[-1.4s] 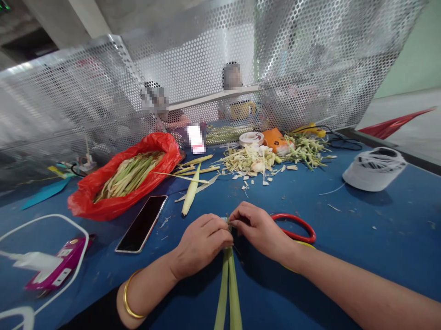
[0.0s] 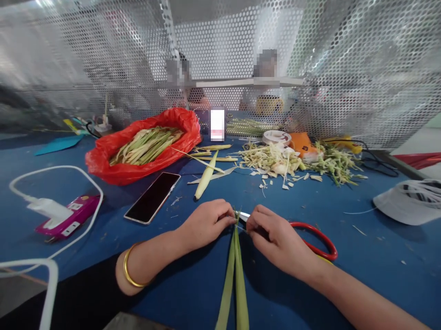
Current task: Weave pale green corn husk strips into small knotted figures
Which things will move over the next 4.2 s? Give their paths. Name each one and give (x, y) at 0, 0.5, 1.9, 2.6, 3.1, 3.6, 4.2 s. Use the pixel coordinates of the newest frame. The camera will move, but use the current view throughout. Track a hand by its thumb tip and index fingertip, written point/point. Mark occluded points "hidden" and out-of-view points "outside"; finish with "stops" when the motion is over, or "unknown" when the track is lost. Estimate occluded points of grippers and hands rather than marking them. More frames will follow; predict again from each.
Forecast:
thin white string: (239, 223) (243, 228) (242, 227) (238, 231) (234, 228) (239, 231) (238, 232)
left hand: (235, 218)/(231, 224) (235, 222)/(232, 228) (233, 224)/(231, 230) (231, 224)/(222, 232) (231, 219)/(218, 224) (237, 228)/(226, 233) (232, 226)/(225, 235)
right hand: (258, 232)/(255, 239) (253, 230)/(253, 236) (253, 224)/(257, 236) (253, 233)/(251, 244) (252, 236)/(252, 246) (252, 235)/(250, 244) (251, 237)/(253, 249)

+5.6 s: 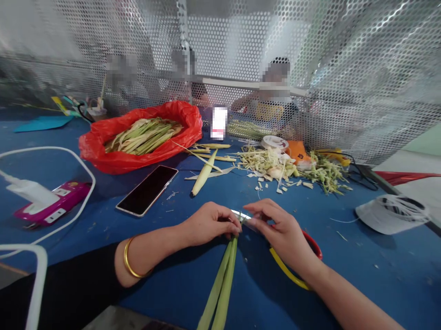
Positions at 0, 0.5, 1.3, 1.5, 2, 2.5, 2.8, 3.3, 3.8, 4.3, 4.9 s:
pale green corn husk strips: (229, 264) (225, 262) (224, 266) (225, 265) (223, 264) (222, 266) (223, 265) (222, 262) (224, 263) (223, 260) (221, 254)
scissors with red and yellow handles: (276, 256) (276, 256) (276, 256) (276, 256) (276, 256) (276, 256) (276, 256) (276, 256) (276, 256) (276, 256) (267, 235)
thin white string: (240, 217) (236, 222) (234, 235) (236, 230) (234, 225) (237, 226) (237, 227) (233, 230) (229, 229) (235, 235) (229, 227)
left hand: (239, 231)/(241, 234) (240, 217)/(243, 217) (234, 229)/(240, 228) (236, 228)/(243, 222) (229, 219)/(234, 219) (238, 222)/(235, 224) (238, 224)/(236, 225) (223, 207)/(217, 212) (234, 212)/(224, 219) (239, 223)/(227, 224) (240, 221)/(233, 224)
right hand: (252, 217)/(244, 213) (249, 216)/(245, 221) (242, 227)/(235, 217) (243, 228)/(235, 217) (241, 228)/(236, 216) (238, 225)/(237, 229) (244, 224)/(246, 233) (253, 240)/(254, 252) (242, 239)/(239, 248) (238, 225)/(244, 236) (264, 234)/(260, 225)

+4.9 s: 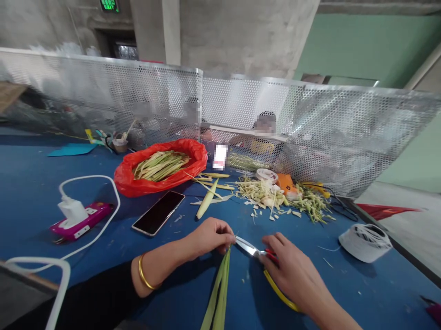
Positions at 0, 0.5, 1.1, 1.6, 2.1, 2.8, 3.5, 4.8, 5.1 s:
pale green corn husk strips: (223, 277) (222, 263) (222, 273) (221, 275) (222, 274) (217, 262) (214, 262) (238, 234) (234, 238)
scissors with red and yellow handles: (262, 255) (265, 257) (296, 273) (253, 255) (247, 252) (278, 260) (279, 247) (284, 248) (284, 248)
thin white string: (231, 246) (231, 226) (229, 229) (225, 228) (226, 228) hidden hidden hidden hidden
left hand: (240, 240)/(234, 243) (239, 221)/(230, 224) (234, 220)/(230, 224) (232, 218)/(230, 221) (234, 220)/(232, 224) (253, 196)/(253, 200) (234, 237)/(221, 239) (246, 209)/(244, 220) (241, 215)/(243, 219)
right hand: (260, 254)/(257, 247) (287, 279)/(269, 252) (299, 294)/(285, 269) (263, 271)/(253, 249) (256, 261)/(247, 244) (289, 276)/(281, 254) (288, 258)/(284, 255) (239, 226)/(241, 236) (235, 231)/(239, 241)

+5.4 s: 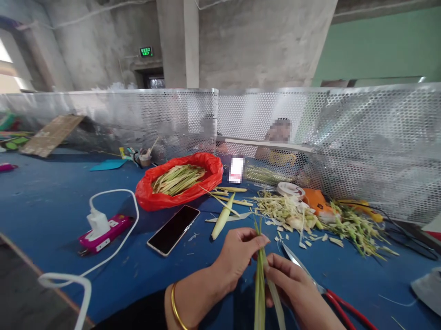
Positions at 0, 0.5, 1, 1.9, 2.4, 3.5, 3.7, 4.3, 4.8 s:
pale green corn husk strips: (261, 270) (276, 258) (262, 261) (263, 265) (263, 263) (256, 257) (256, 256) (244, 243) (248, 243)
left hand: (269, 235)/(269, 243) (264, 225)/(264, 218) (267, 231)/(276, 246) (280, 257)/(286, 265) (267, 239)/(271, 244) (268, 244)/(273, 249) (275, 254)/(275, 251) (259, 235)/(261, 238) (259, 234)/(261, 239)
right hand: (259, 261)/(262, 274) (272, 252)/(272, 259) (270, 270)/(284, 286) (293, 249)/(301, 265) (290, 250)/(282, 241) (280, 255)/(275, 255) (284, 250)/(278, 257) (262, 270)/(262, 284) (282, 271)/(282, 289)

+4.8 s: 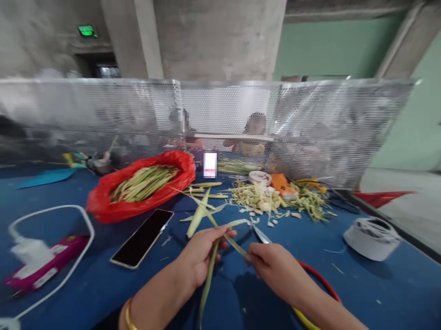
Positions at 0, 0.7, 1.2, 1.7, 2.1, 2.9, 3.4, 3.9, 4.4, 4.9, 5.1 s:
pale green corn husk strips: (220, 237) (240, 254) (230, 248) (227, 250) (239, 243) (233, 234) (249, 259) (250, 256) (251, 252) (256, 248) (250, 247)
left hand: (228, 226)/(230, 230) (253, 255)/(258, 259) (236, 234)/(241, 239) (237, 235)/(241, 237) (242, 238)/(248, 243) (229, 224)/(235, 229) (258, 257)/(259, 270) (258, 257)/(261, 263) (254, 247)/(252, 250) (259, 252)/(259, 247) (261, 255)/(256, 244)
right hand: (249, 254)/(250, 271) (252, 235)/(250, 234) (238, 279)/(237, 290) (227, 292)/(214, 284) (251, 241)/(251, 246) (245, 247)/(240, 241) (252, 240)/(254, 255) (252, 241)/(258, 258) (251, 238)/(256, 255) (255, 234)/(258, 250) (253, 237)/(256, 251)

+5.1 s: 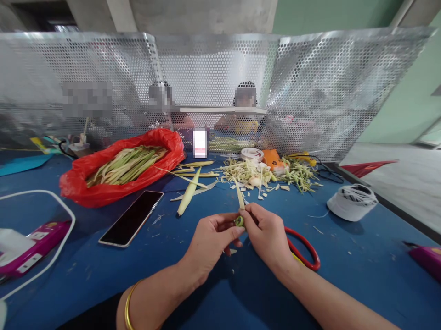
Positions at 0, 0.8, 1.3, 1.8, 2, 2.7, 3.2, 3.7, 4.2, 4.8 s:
pale green corn husk strips: (239, 219) (233, 216) (227, 213) (233, 218) (235, 218) (235, 218) (236, 219) stops
left hand: (248, 226)/(245, 216) (236, 215)/(234, 209) (229, 211)/(227, 206) (235, 216)/(235, 209) (238, 218)/(237, 210) (239, 219)/(241, 213) (239, 220)/(242, 208) (240, 221)/(242, 208) (241, 221)/(242, 208) (238, 215)/(241, 210)
right hand: (242, 210)/(245, 223) (238, 210)/(237, 203) (249, 216)/(245, 218) (247, 209)/(245, 216) (245, 211)/(242, 219) (242, 215)/(236, 219) (239, 215)/(236, 221) (240, 219)/(242, 223) (240, 214)/(243, 220) (238, 212)/(239, 220)

